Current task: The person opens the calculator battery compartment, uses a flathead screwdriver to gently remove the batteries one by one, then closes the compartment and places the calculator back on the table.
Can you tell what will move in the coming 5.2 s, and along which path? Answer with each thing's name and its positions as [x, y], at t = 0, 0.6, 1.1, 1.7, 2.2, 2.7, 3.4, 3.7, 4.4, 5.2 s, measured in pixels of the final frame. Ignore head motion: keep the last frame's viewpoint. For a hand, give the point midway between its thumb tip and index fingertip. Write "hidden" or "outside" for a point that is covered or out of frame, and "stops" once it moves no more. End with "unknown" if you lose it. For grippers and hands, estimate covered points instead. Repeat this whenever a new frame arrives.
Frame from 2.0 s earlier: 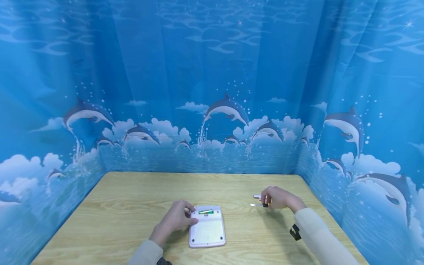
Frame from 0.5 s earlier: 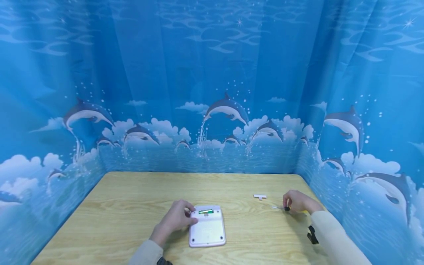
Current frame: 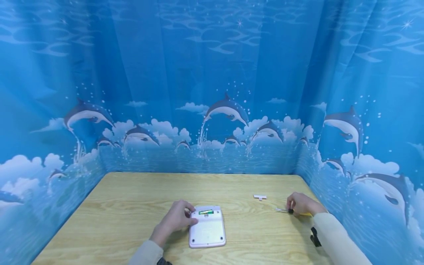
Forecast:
right hand: [294, 212] [292, 213] [293, 213] [293, 214] [289, 212] [277, 206] [260, 205] [253, 204] [239, 203] [222, 204]

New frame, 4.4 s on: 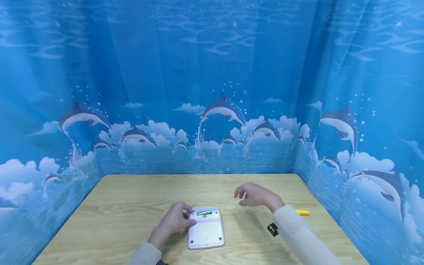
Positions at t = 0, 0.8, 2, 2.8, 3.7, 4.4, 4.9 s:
right hand: [236, 203] [220, 204] [204, 212] [201, 215] [201, 215] [201, 211] [204, 208]

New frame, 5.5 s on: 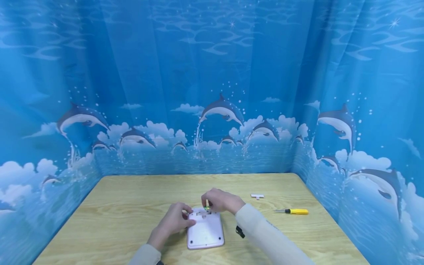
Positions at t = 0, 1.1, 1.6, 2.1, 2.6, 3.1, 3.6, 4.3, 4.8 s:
green battery: [207, 208] [218, 211] [221, 212] [225, 213] [228, 212] [233, 213] [236, 213] [241, 213] [244, 214]
right hand: [208, 209] [218, 212] [222, 212] [226, 213] [229, 212] [234, 213] [237, 214] [240, 214] [244, 215]

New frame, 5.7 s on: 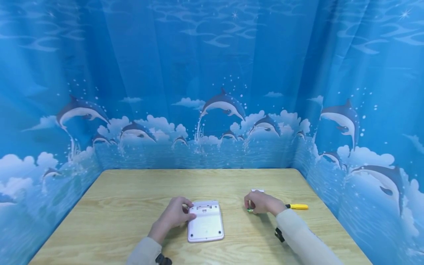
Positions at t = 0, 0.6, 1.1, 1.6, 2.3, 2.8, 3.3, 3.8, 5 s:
green battery: [251, 211] [255, 211] [257, 212] [258, 212] stops
right hand: [252, 211] [256, 212] [258, 212] [259, 213] [260, 212] [260, 212] [258, 210] [254, 196] [251, 192]

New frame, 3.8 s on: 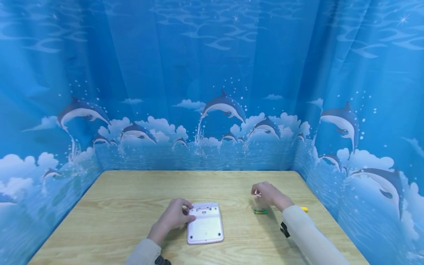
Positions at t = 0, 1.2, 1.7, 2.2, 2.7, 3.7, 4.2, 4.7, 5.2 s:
white battery cover: [257, 193] [255, 192] [255, 193] [254, 193] [245, 192] [232, 194] [227, 197] [221, 201] [214, 203]
right hand: [253, 198] [251, 194] [254, 196] [252, 196] [245, 196] [230, 199] [225, 201] [220, 203] [213, 206]

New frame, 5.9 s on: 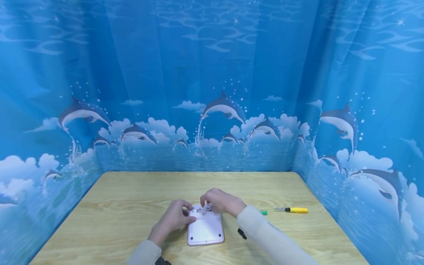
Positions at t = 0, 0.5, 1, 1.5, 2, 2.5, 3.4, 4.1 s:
right hand: [207, 209] [201, 210] stops

